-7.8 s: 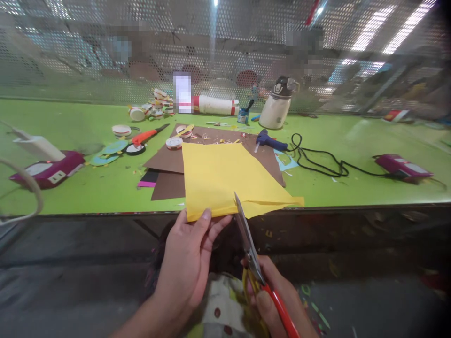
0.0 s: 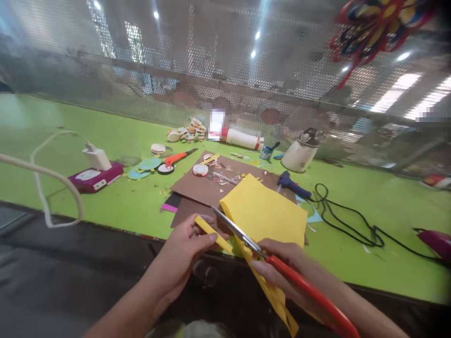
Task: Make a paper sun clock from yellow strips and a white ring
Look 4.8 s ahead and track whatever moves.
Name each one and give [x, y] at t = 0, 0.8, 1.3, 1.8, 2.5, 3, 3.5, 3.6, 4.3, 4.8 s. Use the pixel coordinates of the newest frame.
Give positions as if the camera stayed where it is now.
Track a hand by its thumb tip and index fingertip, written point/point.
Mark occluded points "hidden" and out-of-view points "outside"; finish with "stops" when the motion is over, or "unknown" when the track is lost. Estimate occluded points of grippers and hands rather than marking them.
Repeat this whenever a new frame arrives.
red and yellow handled scissors: [268, 256] [306, 246] [284, 220] [271, 187] [270, 171] [259, 165] [261, 169] [258, 170] [246, 177] [243, 181]
large yellow sheet: [264, 218] [253, 230] [248, 216] [242, 196] [236, 201] stops
narrow yellow strip: [214, 235] [208, 242] [218, 228] [223, 212] [231, 154] [239, 158] [242, 168] [240, 168] [218, 142] [214, 139]
left hand: [222, 233]/[218, 222] [218, 231]/[210, 224] [229, 222]/[220, 215] [232, 204]/[226, 202] [232, 145]/[229, 152] [246, 160]/[242, 167] [243, 167]/[242, 170] [241, 165]/[239, 167] [217, 137]/[216, 140] [214, 133]/[211, 137]
right hand: [254, 267]/[258, 275] [307, 251]/[300, 236] [284, 226]/[279, 211] [275, 193]/[270, 179] [257, 167]/[255, 168] [245, 169]/[245, 161] [247, 171]/[248, 164] [245, 172]/[246, 165] [236, 179]/[236, 180] [233, 183]/[236, 192]

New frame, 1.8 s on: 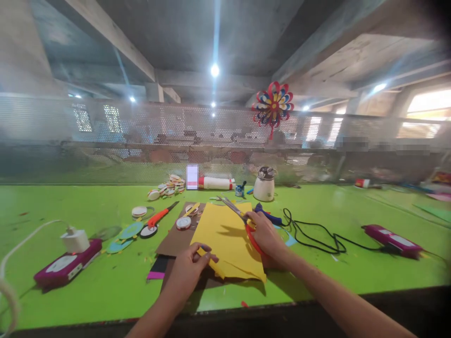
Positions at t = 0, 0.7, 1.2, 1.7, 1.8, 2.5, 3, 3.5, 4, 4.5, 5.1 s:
red and yellow handled scissors: [247, 223] [238, 213] [229, 210] [232, 212] [230, 213] [222, 222] [220, 226] stops
narrow yellow strip: [210, 261] [207, 205] [214, 207] [218, 215] [216, 215] [195, 199] stops
left hand: [216, 249]/[211, 250] [206, 199]/[205, 204] [219, 208]/[218, 214] [218, 213]/[218, 216] [216, 212]/[216, 214] [193, 195]/[193, 197] [190, 193]/[189, 196] [194, 196]/[193, 197] [195, 197]/[192, 197] [196, 197]/[193, 196] [197, 199]/[195, 198]
right hand: [252, 228]/[245, 216] [227, 212]/[228, 212] [219, 216]/[219, 209] [221, 216]/[222, 210] [220, 218]/[221, 211] [214, 226]/[215, 226] [212, 231]/[217, 237] [211, 232]/[215, 234] [212, 239]/[215, 221] [211, 233]/[214, 230] [211, 229]/[215, 234]

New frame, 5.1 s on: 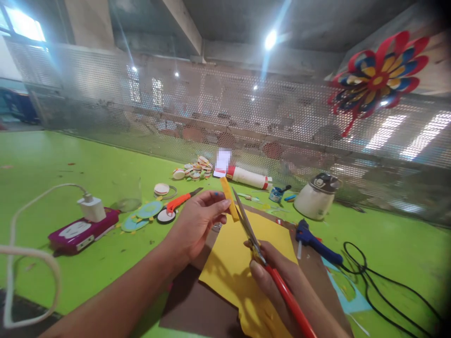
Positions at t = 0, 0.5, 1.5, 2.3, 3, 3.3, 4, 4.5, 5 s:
red and yellow handled scissors: [259, 255] [262, 255] [286, 268] [290, 264] [283, 269] [286, 266] [284, 270] stops
narrow yellow strip: [230, 199] [228, 201] [235, 219] [244, 229] [239, 238] [240, 237] [240, 236] [242, 220] [241, 218]
left hand: [234, 203]/[230, 201] [234, 203]/[232, 200] [243, 223]/[236, 201] [250, 232]/[245, 226] [250, 222]/[245, 226] [249, 222]/[245, 227] [246, 220]/[247, 224] [241, 212]/[237, 213] [237, 210]/[237, 211]
right hand: [250, 261]/[250, 263] [254, 260]/[252, 264] [276, 283]/[284, 278] [279, 269]/[278, 276] [272, 275]/[273, 280] [276, 270]/[278, 280] [275, 277]/[269, 275] [267, 283]/[265, 264] [268, 287]/[267, 255]

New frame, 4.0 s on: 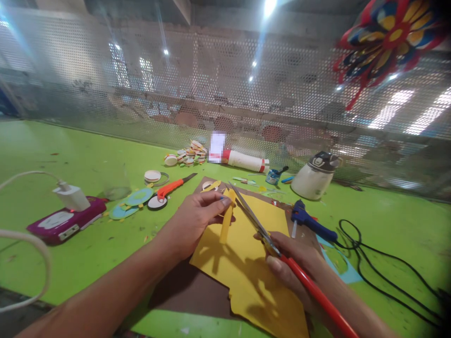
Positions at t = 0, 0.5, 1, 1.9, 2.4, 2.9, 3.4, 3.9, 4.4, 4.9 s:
narrow yellow strip: [228, 219] [230, 202] [229, 200] [229, 200] [223, 194] [222, 194] [222, 193] [221, 193] [221, 194] [229, 202]
left hand: [234, 202]/[236, 206] [228, 194]/[225, 195] [224, 191]/[225, 193] [225, 192]/[225, 194] [217, 186]/[218, 189] [218, 185]/[215, 188] [218, 186]/[215, 189] [218, 185]/[216, 188] [217, 186]/[217, 187] [226, 192]/[224, 196]
right hand: [265, 258]/[260, 255] [256, 265]/[256, 245] [257, 268]/[258, 237] [259, 267]/[260, 234] [256, 268]/[259, 236] [255, 266]/[259, 241] [258, 268]/[260, 243] [258, 266]/[259, 245] [259, 268]/[260, 242] [257, 264]/[258, 242]

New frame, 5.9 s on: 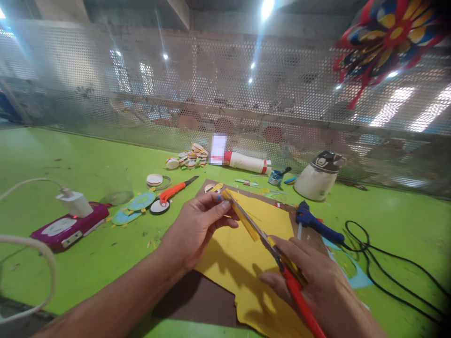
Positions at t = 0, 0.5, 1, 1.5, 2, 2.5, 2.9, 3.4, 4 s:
red and yellow handled scissors: [276, 255] [279, 258] [292, 244] [304, 242] [298, 241] [310, 239] [307, 236] [307, 239] [294, 249]
narrow yellow strip: [241, 215] [242, 216] [236, 222] [250, 243] [260, 249] [255, 225] [250, 230] [251, 229] [235, 208]
left hand: [237, 205]/[239, 204] [237, 204]/[238, 205] [231, 202]/[233, 207] [260, 247]/[253, 251] [265, 251]/[259, 254] [262, 233]/[263, 233] [263, 236]/[266, 234] [267, 240]/[270, 241] [246, 214]/[248, 215]
right hand: [265, 272]/[264, 250] [265, 275]/[268, 250] [276, 246]/[276, 242] [281, 251]/[274, 229] [278, 255]/[271, 229] [284, 244]/[284, 221] [281, 245]/[279, 223] [281, 246]/[281, 222] [278, 254]/[268, 239]

